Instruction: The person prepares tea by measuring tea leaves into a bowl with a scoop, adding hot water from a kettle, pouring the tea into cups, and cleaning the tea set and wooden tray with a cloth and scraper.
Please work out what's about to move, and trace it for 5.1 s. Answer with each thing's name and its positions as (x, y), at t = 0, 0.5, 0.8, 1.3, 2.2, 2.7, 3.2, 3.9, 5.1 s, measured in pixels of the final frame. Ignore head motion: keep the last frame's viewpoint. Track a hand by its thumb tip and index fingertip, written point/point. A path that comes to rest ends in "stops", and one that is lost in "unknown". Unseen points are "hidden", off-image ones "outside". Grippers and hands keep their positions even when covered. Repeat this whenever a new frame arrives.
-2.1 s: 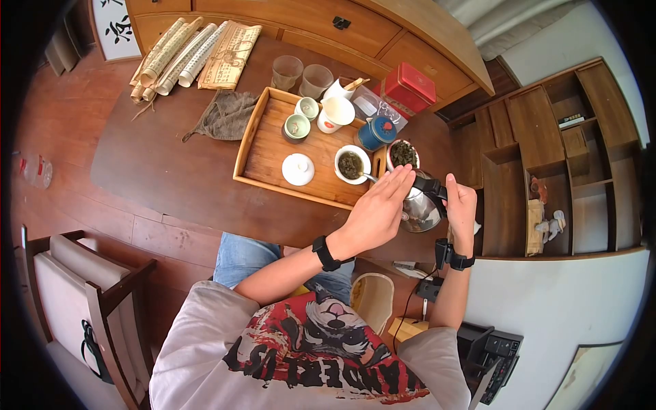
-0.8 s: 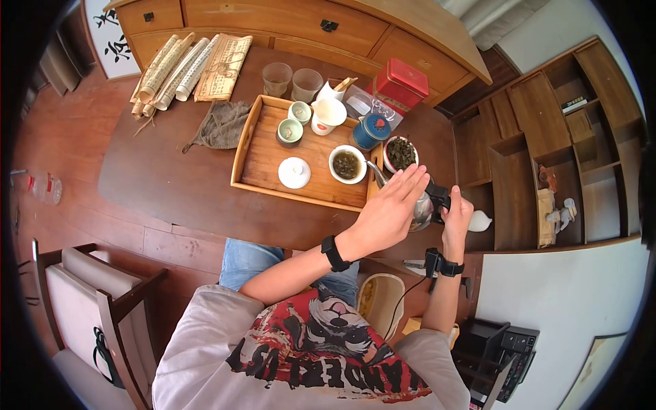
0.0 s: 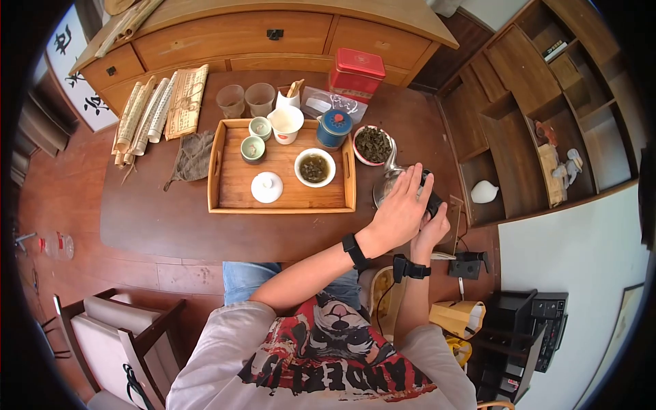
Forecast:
white porcelain gaiwan lid: (266, 187) (266, 187) (266, 187) (269, 186) (317, 165) stops
gray-brown cloth: (194, 157) (194, 157) (194, 157) (194, 157) (194, 157) (194, 157) (194, 157) (194, 157) (194, 201)
left hand: (420, 210)/(428, 174) (415, 213)/(424, 182) (412, 212)/(421, 183) (274, 189)/(271, 169) (320, 168)/(316, 148) (319, 171)/(316, 150) (318, 171)/(316, 150) (219, 186)/(218, 176) (203, 222)/(202, 200)
right hand: (447, 203)/(429, 210) (437, 214)/(420, 211) (438, 215)/(419, 219) (461, 231)/(452, 225) (346, 196)/(364, 161) (339, 197)/(356, 162) (337, 197)/(355, 162) (357, 201)/(360, 180) (366, 224)/(360, 221)

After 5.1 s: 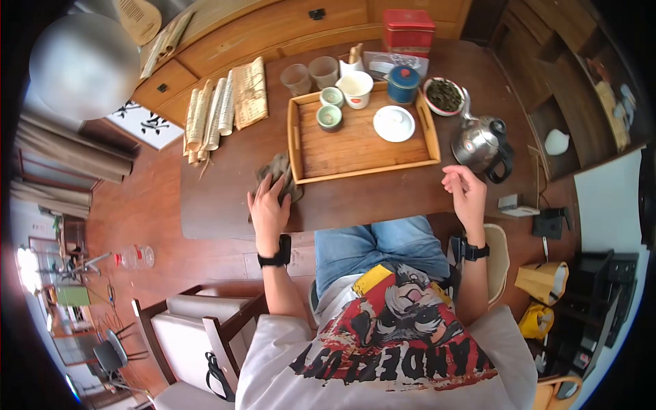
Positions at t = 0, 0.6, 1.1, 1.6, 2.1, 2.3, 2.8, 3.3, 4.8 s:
stainless steel kettle with black handle: (479, 143) (479, 143) (479, 143) (479, 143) (479, 143) (479, 143) (479, 143) (479, 143) (518, 153)
gray-brown cloth: (278, 177) (378, 193) (336, 200) (274, 139) (277, 165) (284, 188) (383, 189) (387, 193) (387, 193)
left hand: (289, 197)/(286, 175) (387, 205)/(381, 197) (335, 217)/(337, 208) (272, 155)/(271, 146) (273, 181)/(272, 173) (283, 207)/(282, 199) (388, 201)/(389, 194) (447, 189)/(456, 160) (541, 174)/(547, 144)
right hand: (452, 172)/(446, 170) (474, 183)/(468, 181) (470, 186)/(463, 182) (456, 190)/(448, 186) (476, 191)/(468, 187) (467, 184)/(460, 181) (475, 178)/(467, 174) (518, 171)/(518, 165) (550, 174)/(536, 174)

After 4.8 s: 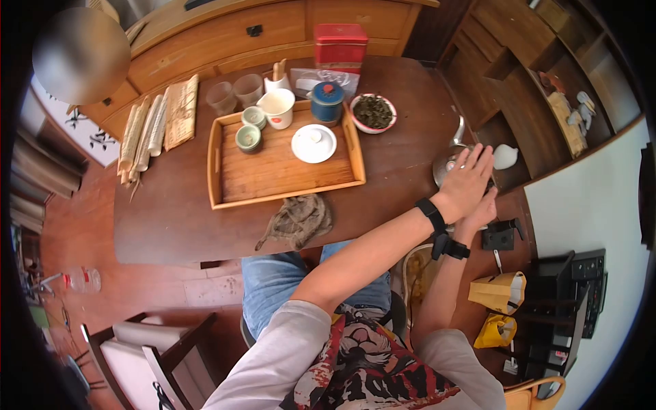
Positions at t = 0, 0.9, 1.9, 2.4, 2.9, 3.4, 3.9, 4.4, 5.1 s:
gray-brown cloth: (300, 219) (295, 219) (374, 195) (376, 151) (389, 183) (421, 193) (278, 228) (189, 241) (234, 229)
left hand: (484, 188)/(490, 156) (207, 175)/(220, 167) (202, 177)/(214, 169) (213, 175)/(224, 168) (211, 174)/(222, 168) (209, 177)/(219, 170) (158, 204)/(167, 192) (116, 257)/(121, 240) (260, 243)/(253, 224)
right hand: (495, 187)/(479, 189) (311, 233)/(294, 219) (382, 209)/(377, 186) (380, 159)/(374, 145) (390, 200)/(390, 179) (426, 202)/(429, 185) (282, 244)/(287, 230) (204, 249)/(195, 231) (273, 224)/(262, 209)

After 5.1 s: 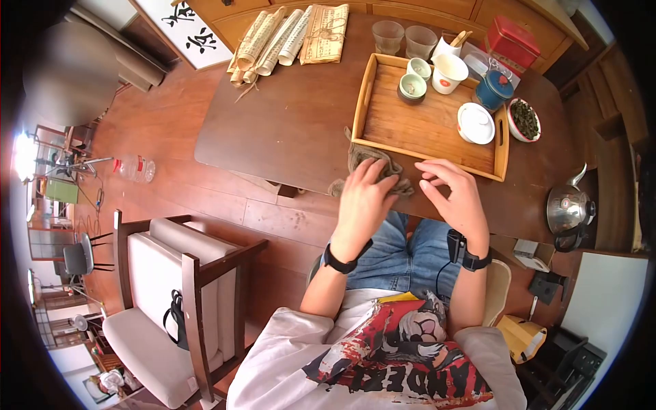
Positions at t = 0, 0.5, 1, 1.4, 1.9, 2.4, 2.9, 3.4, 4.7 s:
gray-brown cloth: (373, 172) (310, 165) (289, 159) (340, 111) (300, 98) (330, 177) (511, 212) (538, 174) (330, 143)
left hand: (389, 196)/(392, 175) (319, 169)/(316, 158) (293, 163)/(286, 152) (339, 108)/(337, 97) (301, 89)/(293, 82) (327, 182)/(325, 162) (516, 223)/(516, 218) (518, 160)/(516, 154) (315, 134)/(317, 119)
right hand: (424, 184)/(418, 165) (465, 183)/(461, 169) (478, 185)/(474, 171) (475, 191)/(472, 176) (499, 199)/(496, 184) (499, 184)/(497, 171) (547, 229)/(547, 219) (545, 248)/(548, 238) (525, 221)/(524, 210)

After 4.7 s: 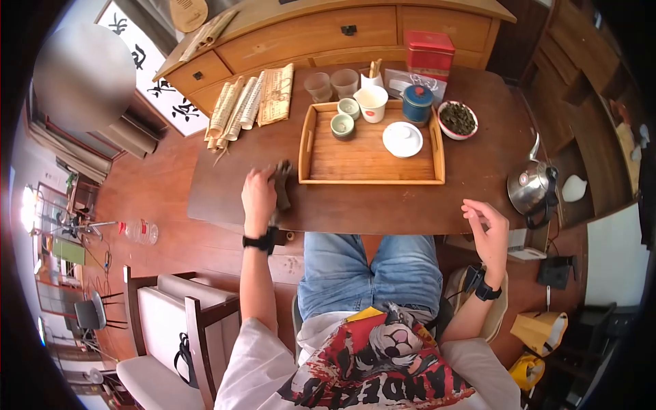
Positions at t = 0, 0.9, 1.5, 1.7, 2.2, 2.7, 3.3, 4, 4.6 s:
gray-brown cloth: (280, 187) (287, 124) stops
flat brown wooden scraper: hidden hidden (352, 46) (294, 50) (247, 171) (284, 153) (288, 184) (291, 146) (290, 210)
left hand: (271, 182)/(271, 170) (327, 91)/(325, 85) (348, 52)/(344, 48) (295, 55)/(300, 55) (244, 174)/(245, 172) (284, 156)/(287, 150) (285, 191)/(290, 182) (289, 150)/(295, 143) (278, 218)/(288, 207)
right hand: (471, 211)/(468, 201) (459, 210)/(459, 213) (476, 223)/(477, 229) (459, 212)/(461, 219) (383, 195)/(390, 197) (345, 185)/(350, 187) (336, 151)/(337, 153) (374, 164)/(373, 168) (375, 163)/(374, 166)

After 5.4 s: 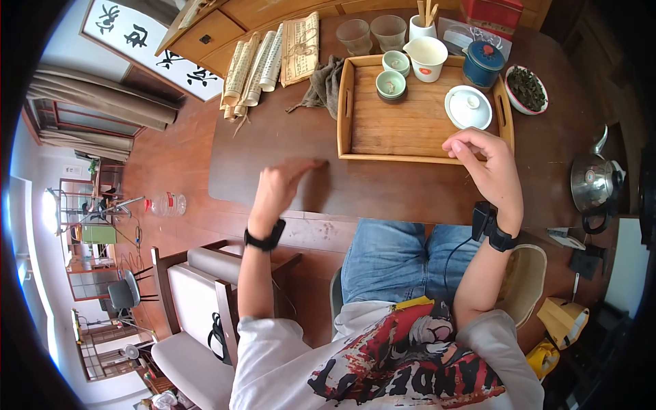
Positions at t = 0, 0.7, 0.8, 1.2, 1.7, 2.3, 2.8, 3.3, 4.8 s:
flat brown wooden scraper: (311, 165) (285, 96) (285, 91) (290, 146) (280, 146) (276, 143) (262, 144) (267, 160) (324, 129)
left hand: (302, 169)/(313, 163) (281, 97)/(284, 89) (283, 94)/(286, 87) (282, 149)/(287, 142) (278, 149)/(282, 143) (272, 146)/(278, 138) (259, 149)/(262, 142) (262, 164)/(266, 158) (324, 136)/(327, 127)

